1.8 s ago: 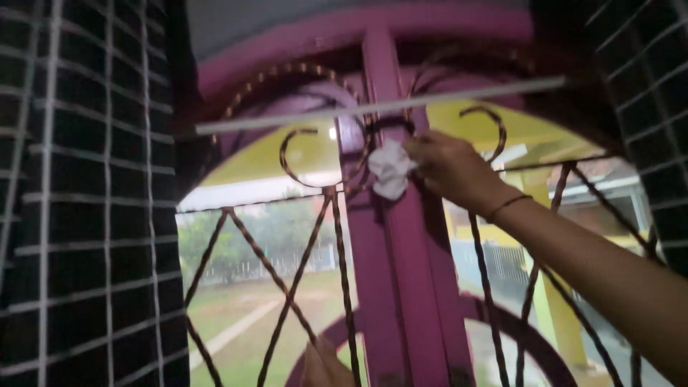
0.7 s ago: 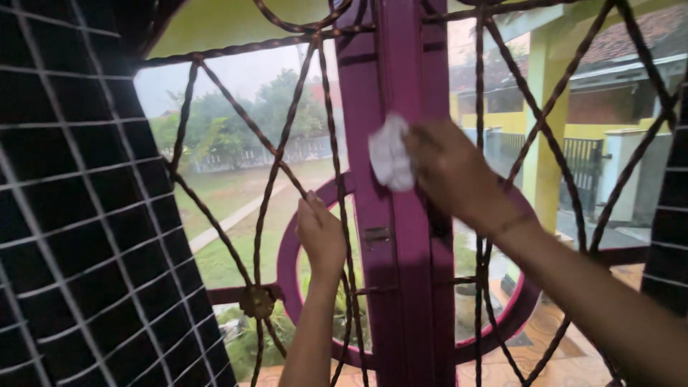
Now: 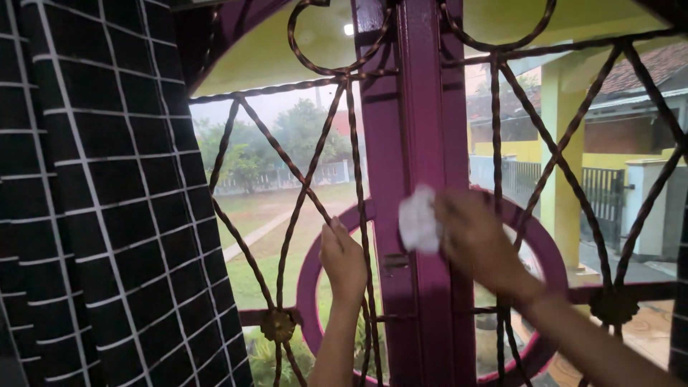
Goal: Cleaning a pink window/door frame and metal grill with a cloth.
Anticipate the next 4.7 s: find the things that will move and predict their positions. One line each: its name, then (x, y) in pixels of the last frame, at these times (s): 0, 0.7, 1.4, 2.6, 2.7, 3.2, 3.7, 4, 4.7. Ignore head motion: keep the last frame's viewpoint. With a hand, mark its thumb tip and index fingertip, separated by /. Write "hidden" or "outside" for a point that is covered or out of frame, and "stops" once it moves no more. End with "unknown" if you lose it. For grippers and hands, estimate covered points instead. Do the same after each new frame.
white cloth: (419, 220) (426, 305) (430, 365) outside outside outside outside outside outside
left hand: (336, 219)/(346, 236) (336, 229)/(343, 239) (341, 229)/(347, 235) outside outside outside outside outside outside
right hand: (444, 228)/(432, 205) (440, 302)/(438, 282) (451, 383)/(445, 370) outside outside outside outside outside outside

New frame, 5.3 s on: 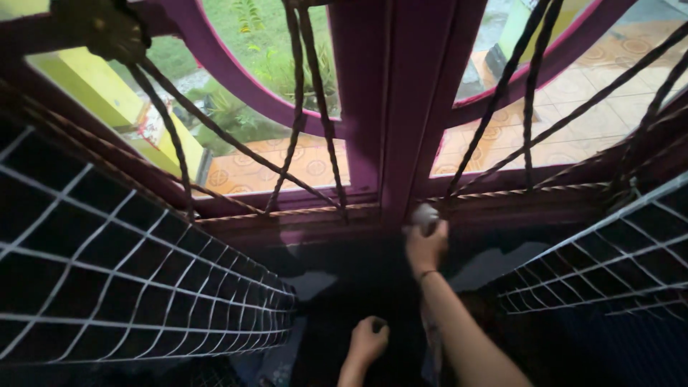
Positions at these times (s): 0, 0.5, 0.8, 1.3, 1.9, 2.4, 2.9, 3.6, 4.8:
white cloth: (425, 216) (442, 216) (413, 222) (396, 222) (422, 225) (441, 219) (390, 249) (464, 258) (422, 205)
left hand: (386, 326)/(383, 322) (386, 327)/(383, 322) (383, 327)/(381, 322) (368, 318)/(367, 314) (363, 320)/(362, 318) (366, 321)/(365, 318) (389, 303)/(386, 300) (443, 257)/(443, 248) (398, 226)/(405, 195)
right hand: (417, 224)/(427, 220) (436, 229)/(440, 230) (413, 216)/(417, 218) (401, 226)/(402, 231) (420, 228)/(415, 230) (448, 225)/(451, 231) (389, 255)/(394, 250) (500, 260)/(472, 244) (455, 234)/(440, 212)

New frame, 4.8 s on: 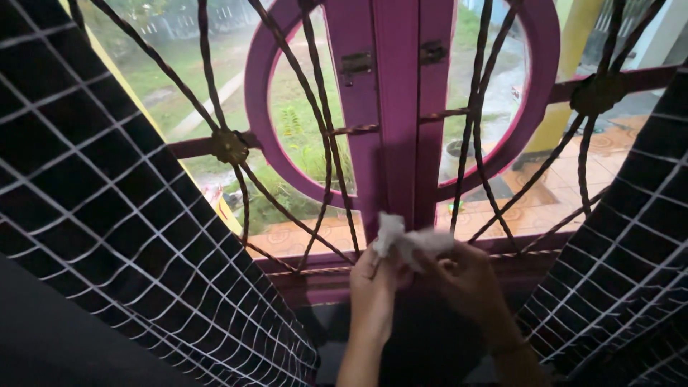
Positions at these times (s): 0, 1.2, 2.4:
white cloth: (404, 240) (419, 267) (428, 276)
left hand: (391, 251)/(396, 236) (409, 274)/(421, 278) (414, 278)/(420, 272)
right hand: (421, 254)/(416, 245) (444, 262)/(431, 252) (443, 269)/(431, 263)

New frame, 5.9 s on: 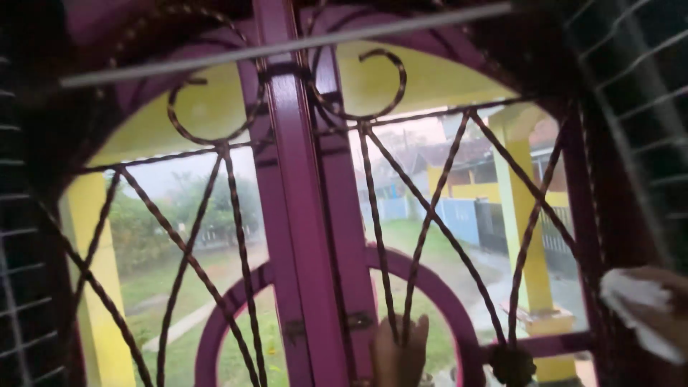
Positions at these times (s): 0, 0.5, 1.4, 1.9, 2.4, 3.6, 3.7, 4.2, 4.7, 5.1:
white cloth: hidden (416, 235) (420, 239) (418, 258) (367, 182) (380, 220) (392, 197) (326, 163) (351, 235) (349, 144)
left hand: (422, 314)/(409, 326) (420, 323)/(412, 337) (397, 272)/(411, 274) (393, 258)/(414, 278) (423, 270)/(424, 294) (426, 266)/(422, 289) (428, 268)/(423, 290) (435, 263)/(432, 286) (435, 261)/(431, 279) (429, 261)/(426, 277)

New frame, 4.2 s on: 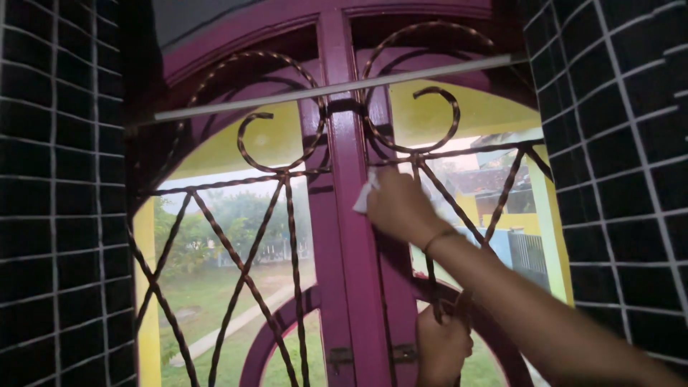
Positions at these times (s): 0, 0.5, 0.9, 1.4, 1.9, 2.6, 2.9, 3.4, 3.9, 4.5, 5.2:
white cloth: (367, 193) (385, 262) (386, 177) (378, 245) (452, 173) (438, 205) (404, 161) (407, 188) (418, 126) (499, 113) (478, 97)
left hand: (467, 295)/(464, 319) (467, 294)/(463, 313) (459, 294)/(457, 311) (466, 299)/(462, 317) (458, 295)/(452, 317) (451, 287)/(445, 311) (458, 289)/(453, 312) (409, 206)/(405, 214) (392, 184)/(405, 205) (400, 184)/(411, 208) (407, 170)/(423, 199)
right hand: (374, 188)/(384, 194) (381, 229)/(392, 231) (387, 199)/(389, 185) (386, 223)/(387, 219) (447, 168)/(450, 173) (436, 196)/(454, 199) (417, 180)/(418, 161) (414, 194)/(410, 178) (430, 149)/(428, 129) (495, 146)/(489, 113) (481, 130)/(494, 134)

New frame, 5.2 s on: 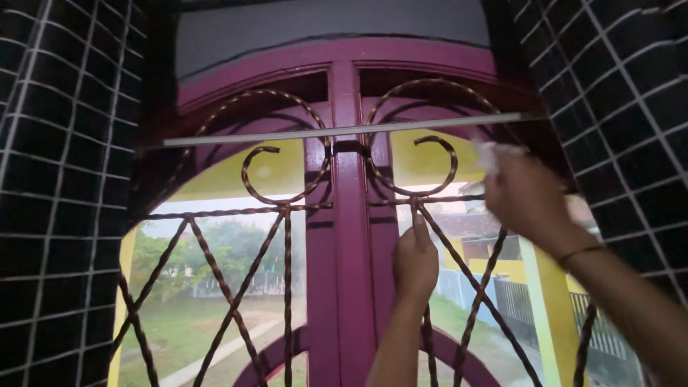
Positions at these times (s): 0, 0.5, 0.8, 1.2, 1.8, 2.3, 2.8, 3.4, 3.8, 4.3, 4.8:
white cloth: (490, 156) (419, 190) (421, 201) (429, 187) (389, 147) (400, 189) (402, 174) (391, 129) (268, 140) (271, 141) (405, 134)
left hand: (419, 215)/(430, 244) (429, 227)/(437, 242) (430, 230)/(436, 247) (444, 253)/(426, 248) (378, 249)/(369, 217) (390, 249)/(361, 202) (388, 238)/(362, 194) (387, 242)/(373, 204) (402, 247)/(379, 205) (399, 254)/(381, 210) (381, 223)/(370, 175)
right hand: (492, 186)/(502, 192) (428, 208)/(415, 185) (420, 206)/(431, 217) (434, 212)/(433, 203) (396, 176)/(388, 157) (392, 220)/(398, 211) (391, 205)/(398, 188) (361, 160)/(379, 118) (271, 177)/(266, 136) (279, 176)/(265, 135) (404, 172)/(397, 127)

